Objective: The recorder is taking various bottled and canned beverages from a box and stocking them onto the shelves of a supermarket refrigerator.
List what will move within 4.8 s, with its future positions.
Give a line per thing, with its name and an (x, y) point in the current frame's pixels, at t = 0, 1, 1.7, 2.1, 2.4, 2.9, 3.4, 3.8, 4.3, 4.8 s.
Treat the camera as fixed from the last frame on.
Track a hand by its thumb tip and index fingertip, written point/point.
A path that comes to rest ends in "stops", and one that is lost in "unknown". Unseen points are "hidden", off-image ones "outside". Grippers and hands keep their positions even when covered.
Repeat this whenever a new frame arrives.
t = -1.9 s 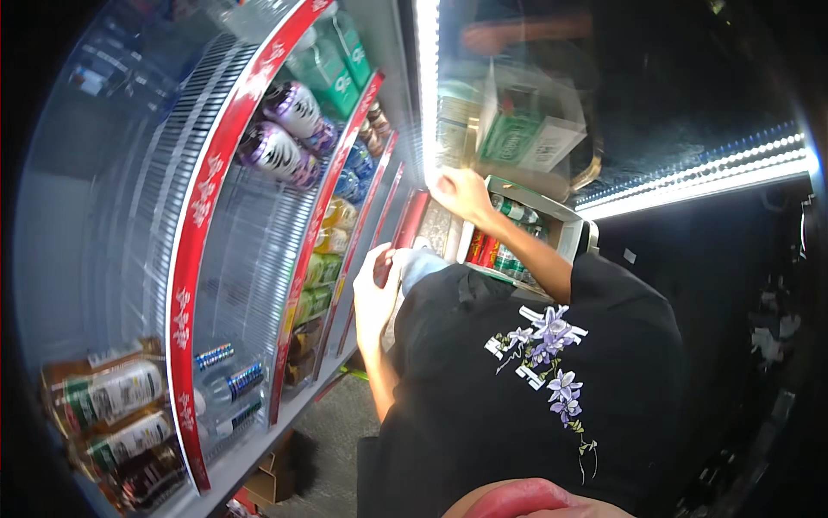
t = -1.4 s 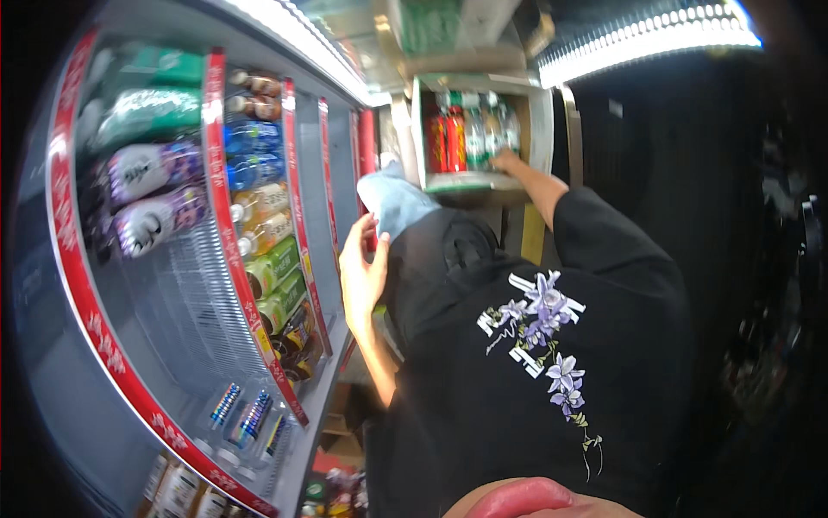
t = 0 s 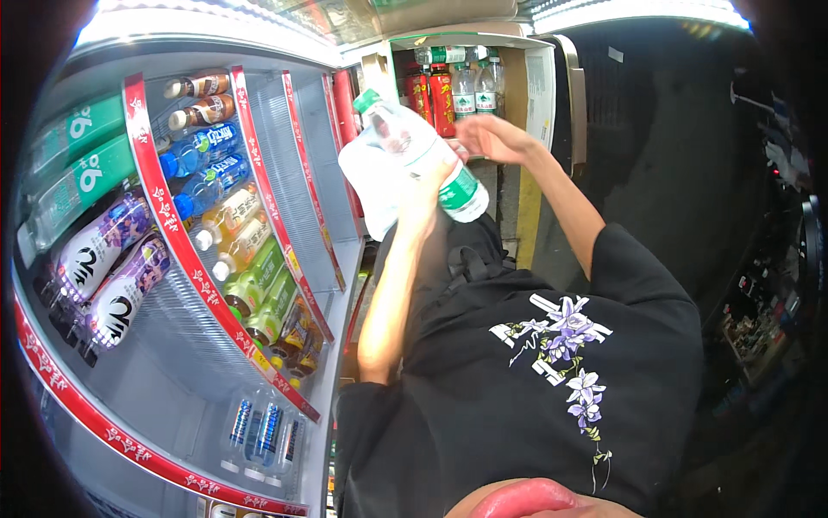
green-capped Nongfu Spring water bottle: (424, 155) (337, 221) outside outside outside (171, 513) stops
green-capped Nongfu Spring water bottle: (449, 54) (467, 97) (106, 430) hidden (107, 470) (133, 496) stops
green-capped Nongfu Spring water bottle: (486, 88) (486, 88) (486, 88) (486, 88) (486, 88) (486, 88) (486, 88) (487, 98) (494, 112) (418, 212)
left hand: (451, 148)/(418, 130) (351, 206)/(317, 182) (217, 498)/outside (157, 517)/outside (144, 493)/outside (242, 439)/(227, 463) (361, 305)/(339, 292) (370, 330)/(352, 317) (380, 235)/(368, 214) (443, 208)/(429, 189)
right hand: (476, 121)/(453, 125) (473, 102)/(461, 98) (171, 434)/(76, 406) (144, 487)/(112, 486) unknown

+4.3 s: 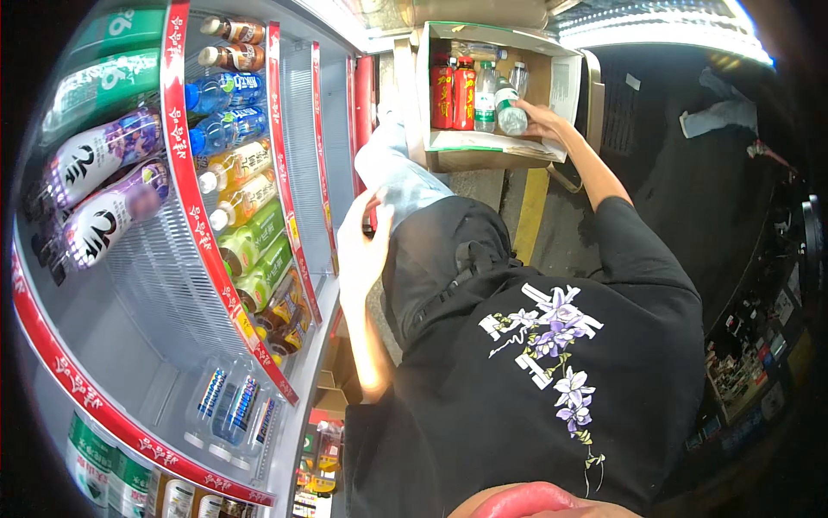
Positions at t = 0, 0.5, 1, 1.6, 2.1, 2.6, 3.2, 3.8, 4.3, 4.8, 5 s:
green-capped Nongfu Spring water bottle: (129, 490) (129, 490) (129, 490) (129, 490) (129, 490) (129, 490) (117, 508) hidden hidden hidden hidden
green-capped Nongfu Spring water bottle: (508, 107) (434, 181) (324, 243) hidden hidden hidden hidden hidden hidden hidden hidden
left hand: (389, 208)/(377, 186) (457, 186)/(443, 166) (330, 220)/(327, 214) unknown
right hand: (512, 101)/(511, 113) (481, 98)/(491, 91) (482, 100)/(490, 92) unknown

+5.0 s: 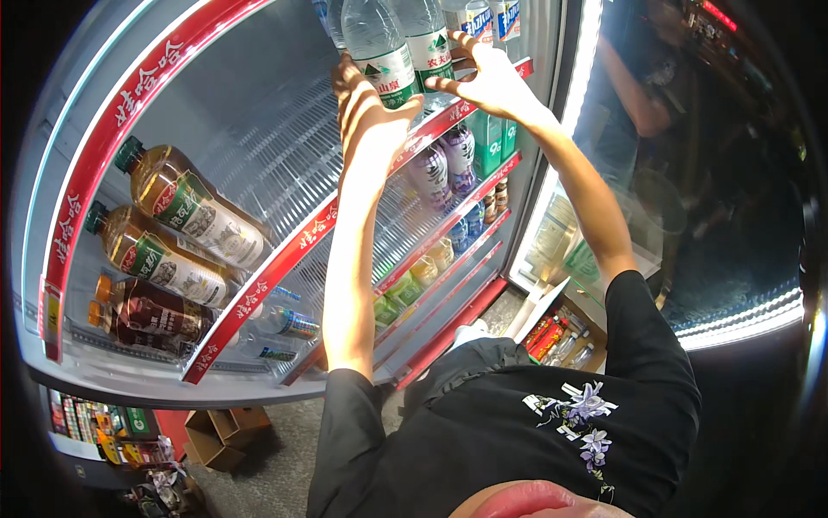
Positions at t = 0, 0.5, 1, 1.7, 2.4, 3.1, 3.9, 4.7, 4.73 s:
green-capped Nongfu Spring water bottle: (380, 54) (385, 53) (380, 51) (381, 54) (388, 68) (382, 73) stops
red Jiaduobao herbal tea bottle: (547, 341) (547, 341) (547, 341) (547, 341) (547, 341) (547, 341) (572, 342) (483, 339) (484, 338)
red Jiaduobao herbal tea bottle: (536, 334) (536, 334) (536, 334) (536, 334) (536, 334) (536, 334) (536, 334) (545, 340) (552, 340)
left hand: (420, 97)/(351, 51) (429, 100)/(369, 79) (427, 98)/(363, 72) (424, 97)/(362, 71) (438, 93)/(358, 71) (388, 403)/(376, 389) (505, 335)/(505, 319) (502, 346)/(498, 334) (503, 343)/(499, 332)
right hand: (431, 83)/(452, 30) (438, 90)/(458, 42) (467, 59)/(492, 32) (472, 62)/(511, 28) (447, 74)/(461, 44) (554, 361)/(558, 354) (573, 349)/(568, 347) (544, 341)/(539, 346) (551, 342)/(546, 345)

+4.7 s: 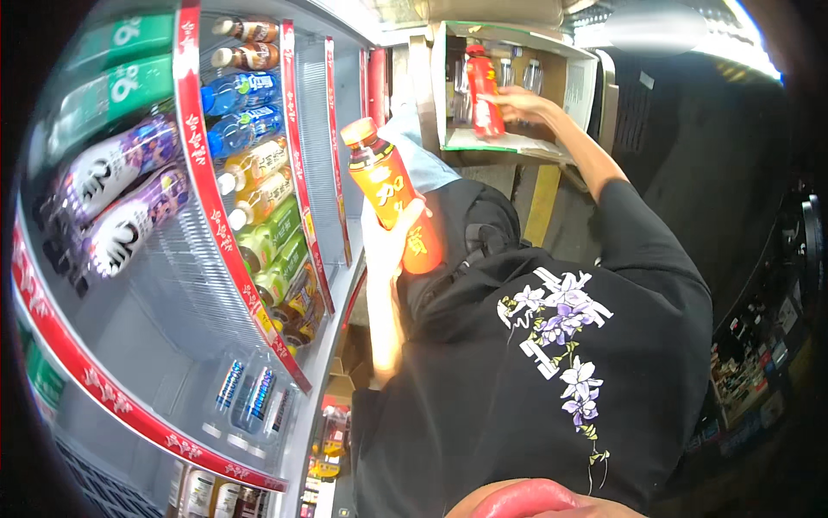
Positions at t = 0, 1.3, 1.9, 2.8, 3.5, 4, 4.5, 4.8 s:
red Jiaduobao herbal tea bottle: (393, 197) (113, 461) (99, 442) (112, 459) (134, 460) stops
red Jiaduobao herbal tea bottle: (484, 92) (69, 410) (73, 429) (83, 437) (103, 437) stops
left hand: (415, 202)/(401, 184) (115, 476)/(127, 498) (110, 449)/(121, 467) (122, 451)/(138, 493) (386, 302)/(369, 295) (363, 283)/(350, 260) (378, 276)/(363, 257) (398, 266)/(383, 246)

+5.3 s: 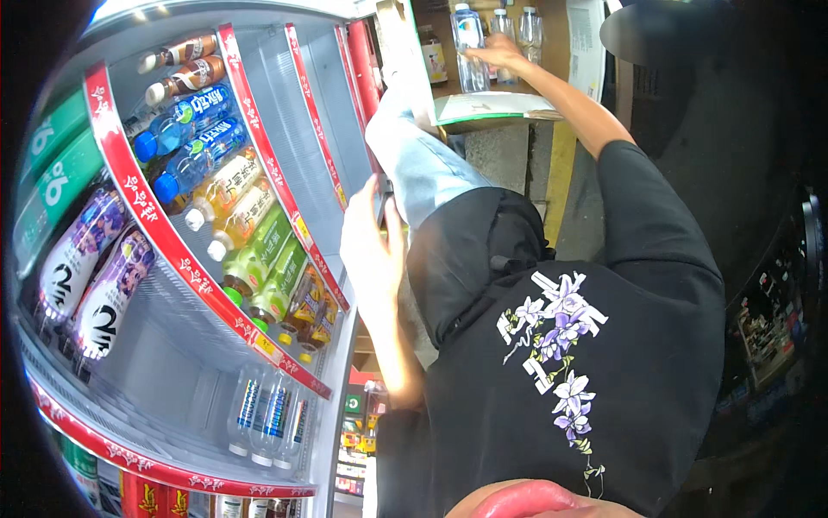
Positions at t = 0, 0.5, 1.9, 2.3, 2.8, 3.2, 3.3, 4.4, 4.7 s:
clear bluish Ganten water bottle: (471, 49) (470, 104) (250, 472) (193, 410) (188, 394) stops
clear bluish Ganten water bottle: (503, 39) (504, 48) (205, 308) (143, 331) (144, 342) (153, 368) stops
clear bluish Ganten water bottle: (530, 36) (530, 36) hidden hidden hidden hidden hidden (537, 41) (505, 54)
left hand: (389, 204)/(371, 181) (473, 128)/(459, 112) (218, 374)/(210, 404) (180, 328)/(187, 371) (192, 312)/(186, 352) (205, 309)/(198, 353) (206, 307)/(200, 352) (403, 217)/(381, 195) (410, 182)/(386, 155)
right hand: (462, 53)/(480, 56) (498, 44)/(503, 47) (224, 340)/(169, 368) (182, 328)/(114, 325) (180, 310)/(110, 317) (342, 134)/(307, 112) (399, 95)/(376, 76) (510, 63)/(533, 57) (506, 54)/(503, 64)

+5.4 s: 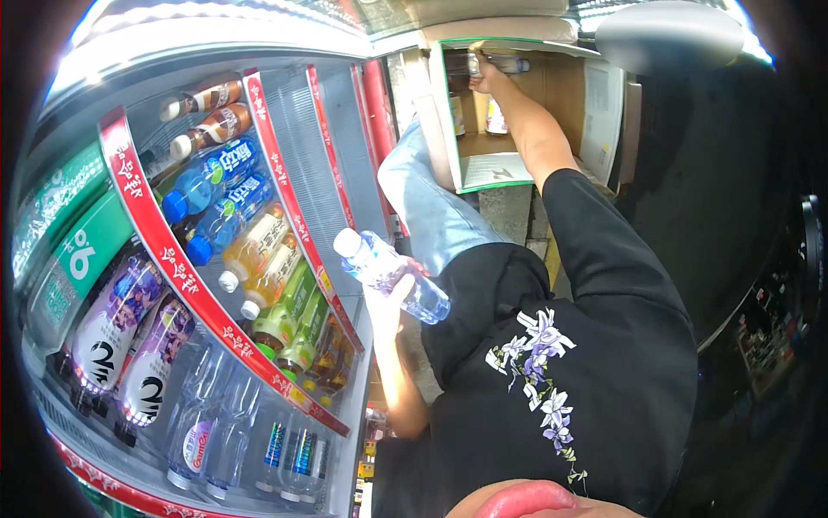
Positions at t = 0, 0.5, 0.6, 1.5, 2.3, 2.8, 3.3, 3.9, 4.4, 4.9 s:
clear bluish Ganten water bottle: (392, 276) (379, 289) (379, 291) (277, 461) (244, 418) (203, 387) (219, 394) (240, 381) (245, 381) (224, 379)
clear bluish Ganten water bottle: (489, 63) (524, 103) (532, 118) (190, 390) (183, 357) (171, 356) (178, 353) (209, 324) (213, 326) (194, 322)
left hand: (416, 275)/(406, 255) (407, 288)/(381, 265) (407, 288)/(378, 263) (272, 438)/(260, 481) (245, 396)/(227, 442) (202, 371)/(194, 410) (215, 373)/(210, 416) (236, 353)/(226, 399) (243, 353)/(230, 401) (246, 364)/(229, 396)
right hand: (481, 53)/(480, 70) (526, 92)/(514, 93) (541, 114)/(526, 112) (244, 417)/(168, 411) (221, 372)/(161, 374) (203, 370)/(135, 363) (214, 368)/(148, 346) (236, 317)/(180, 320) stops

